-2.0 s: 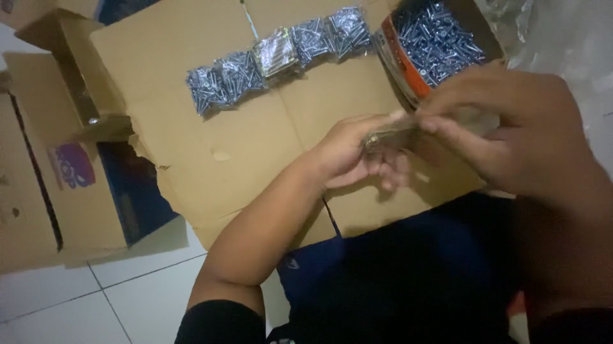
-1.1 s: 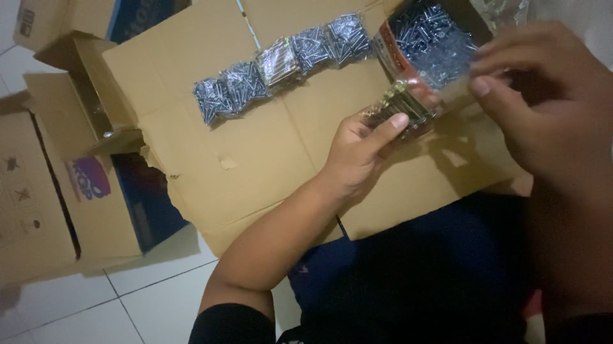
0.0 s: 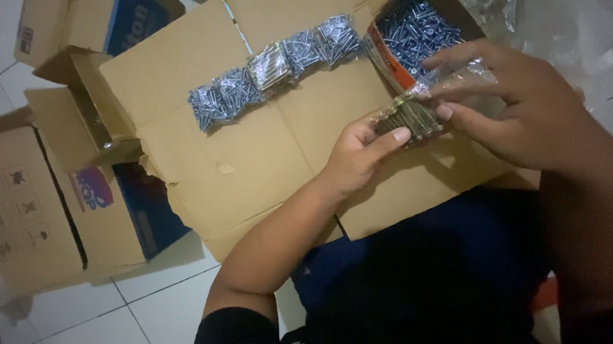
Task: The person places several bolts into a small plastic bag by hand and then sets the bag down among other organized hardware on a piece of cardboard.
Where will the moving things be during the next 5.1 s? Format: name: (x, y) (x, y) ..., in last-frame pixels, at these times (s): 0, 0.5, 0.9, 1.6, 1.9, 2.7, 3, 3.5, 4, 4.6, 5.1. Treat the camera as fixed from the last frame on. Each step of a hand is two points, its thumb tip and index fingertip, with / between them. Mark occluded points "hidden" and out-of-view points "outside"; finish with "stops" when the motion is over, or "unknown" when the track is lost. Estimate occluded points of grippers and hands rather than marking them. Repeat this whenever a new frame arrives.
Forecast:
small clear plastic bag of brass bolts: (426, 110) (421, 110) (414, 106) (397, 103) (390, 98) (384, 101) (382, 102) (384, 103) (388, 106) (395, 116) (411, 124)
long brass bolt: hidden hidden hidden hidden hidden hidden hidden outside outside (499, 100) (512, 122)
left hand: (406, 133)/(418, 110) (408, 131)/(412, 109) (404, 123)/(403, 99) (392, 109)/(396, 84) (383, 102)/(387, 86) (379, 105)/(386, 83) (376, 106)/(383, 87) (379, 106)/(384, 84) (380, 106)/(388, 89) (389, 114)/(402, 97) (404, 138)/(418, 102)
right hand: (444, 108)/(429, 96) (437, 110)/(416, 94) (482, 109)/(477, 73) (530, 119)/(541, 85) (517, 52)/(538, 34) (528, 51)/(556, 49) (519, 70)/(527, 64) outside (604, 90)/outside (540, 108)/(532, 94) (521, 126)/(512, 113)

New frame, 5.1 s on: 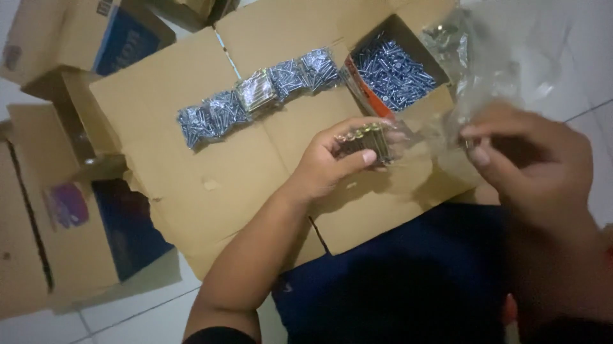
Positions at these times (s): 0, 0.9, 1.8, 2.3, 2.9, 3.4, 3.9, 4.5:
small clear plastic bag of brass bolts: (383, 142) (387, 150) (395, 155) (398, 153) (396, 157) (396, 146) (386, 139) (390, 146)
long brass bolt: (465, 143) (447, 140) (427, 148) (405, 150) (394, 160) (385, 150) (378, 143) (379, 150)
left hand: (377, 155)/(389, 124) (364, 151)/(390, 131) (372, 163)/(395, 133) (374, 162)/(397, 132) (381, 155)/(404, 138) (374, 143)/(398, 128) (372, 154)/(389, 121) (366, 164)/(390, 126)
right hand: (471, 146)/(464, 136) (475, 140)/(478, 128) (450, 146)/(452, 138) (428, 147)/(427, 140) (417, 164)/(416, 150) (445, 150)/(449, 147) (560, 113)/(547, 123) (479, 116)/(475, 112)

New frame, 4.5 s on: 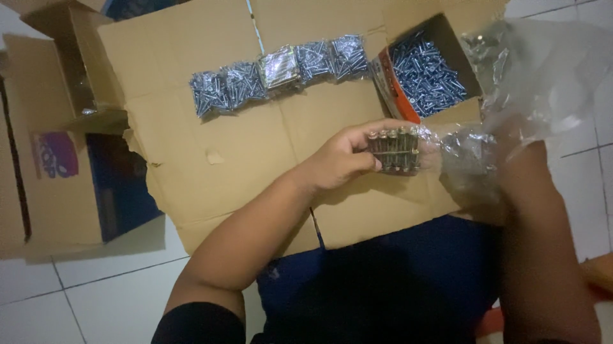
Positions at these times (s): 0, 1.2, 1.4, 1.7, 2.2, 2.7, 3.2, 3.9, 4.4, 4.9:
small clear plastic bag of brass bolts: (409, 150) (403, 145) (401, 141) (402, 144) (407, 154) (413, 158) (419, 164) (420, 160) (416, 161) (417, 164)
long brass bolt: (397, 153) (388, 147) (387, 144) (387, 147) (389, 154) (395, 161) (399, 167) stops
long brass bolt: hidden hidden hidden (557, 157) (476, 144) (452, 163) (443, 171) (425, 170) (410, 171) (405, 173)
left hand: (381, 164)/(413, 130) (383, 157)/(408, 123) (382, 155)/(410, 122) (384, 159)/(411, 125) (381, 166)/(409, 131) (383, 172)/(419, 137) (396, 177)/(426, 144) (393, 176)/(427, 135) (392, 178)/(428, 132) (401, 181)/(428, 130)
right hand: (493, 133)/(490, 128) (528, 132)/(528, 118) (584, 129)/(577, 118) (565, 165)/(560, 152) (499, 154)/(492, 144) (478, 165)/(478, 165) (474, 171)/(476, 157) (455, 173)/(462, 147) (435, 175)/(444, 158) (432, 172)/(437, 159)

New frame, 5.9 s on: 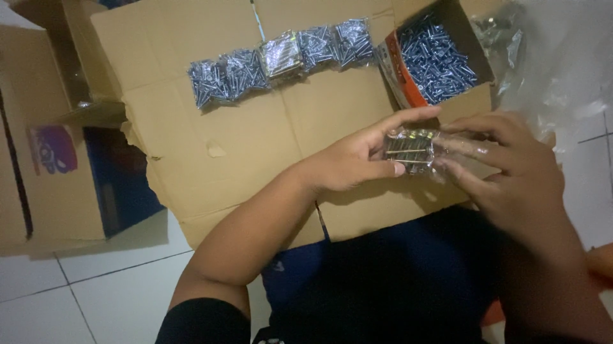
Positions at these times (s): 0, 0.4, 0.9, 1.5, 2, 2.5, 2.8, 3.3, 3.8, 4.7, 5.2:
left hand: (406, 169)/(434, 113) (410, 168)/(435, 105) (409, 167)/(434, 102) (392, 157)/(429, 102) (403, 159)/(432, 102) (386, 160)/(430, 101) (392, 161)/(433, 103) (399, 161)/(433, 103) (408, 153)/(430, 99) (405, 146)/(437, 113) (407, 147)/(435, 120)
right hand: (444, 166)/(441, 140) (439, 172)/(447, 136) (442, 169)/(445, 150) (441, 168)/(438, 144) (444, 165)/(442, 144) (443, 163)/(444, 143) (445, 166)/(454, 135) (443, 167)/(435, 140) (449, 173)/(455, 161) (416, 190)/(423, 124) (422, 182)/(414, 148)

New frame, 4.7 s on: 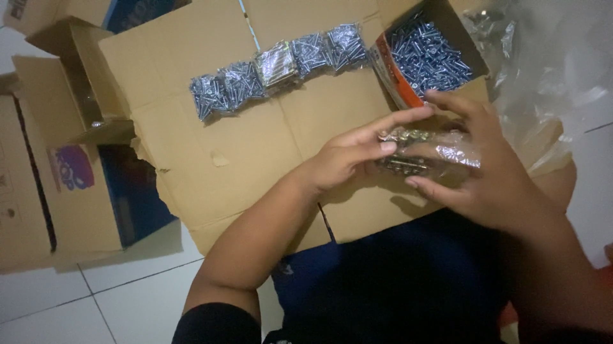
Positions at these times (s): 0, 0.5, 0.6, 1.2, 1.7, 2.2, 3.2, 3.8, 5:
small clear plastic bag of brass bolts: (420, 153) (420, 152) (415, 148) (408, 132) (396, 116) (396, 120) (394, 119) (399, 122) (412, 132)
long brass bolt: hidden hidden hidden hidden hidden hidden hidden (508, 136) (458, 131)
left hand: (396, 146)/(429, 111) (398, 146)/(427, 118) (398, 156)/(422, 126) (393, 140)/(412, 113) (379, 129)/(404, 97) (378, 129)/(404, 96) (376, 129)/(399, 98) (380, 136)/(403, 103) (386, 150)/(410, 110)
right hand: (414, 188)/(415, 123) (419, 180)/(408, 146) (434, 174)/(426, 135) (596, 136)/(565, 122) (503, 124)/(531, 108) (512, 93)/(515, 99) (558, 99)/(578, 89) (503, 147)/(498, 125) (492, 135)/(487, 124)

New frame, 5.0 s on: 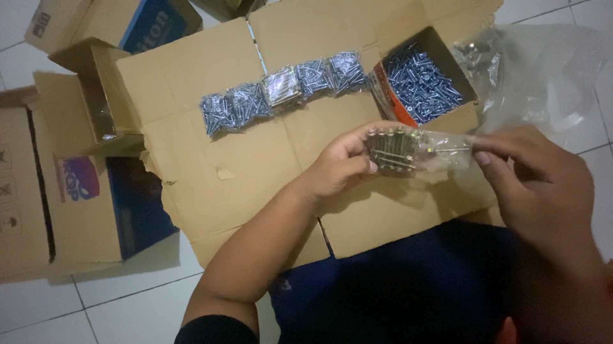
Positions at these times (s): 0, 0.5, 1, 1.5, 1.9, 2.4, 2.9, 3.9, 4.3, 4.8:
small clear plastic bag of brass bolts: (407, 150) (416, 153) (416, 160) (415, 158) (410, 157) (413, 156) (413, 162) (399, 144) (398, 141) (391, 135)
long brass bolt: (449, 150) (433, 147) (410, 157) (403, 159) (398, 155) (396, 154) (398, 163) (392, 144) (391, 140) (385, 134)
left hand: (383, 166)/(405, 131) (390, 171)/(413, 132) (394, 178)/(420, 134) (396, 165)/(418, 133) (392, 162)/(414, 128) (383, 169)/(414, 130) (397, 172)/(422, 137) (385, 149)/(405, 122) (383, 143)/(402, 120) (372, 133)/(396, 111)
right hand: (481, 154)/(475, 145) (459, 151)/(467, 140) (436, 159)/(433, 147) (437, 167)/(424, 153) (433, 169)/(425, 151) (423, 180)/(421, 150) (407, 186)/(422, 117) (507, 126)/(503, 130) (499, 105)/(474, 113) (494, 110)/(492, 111)

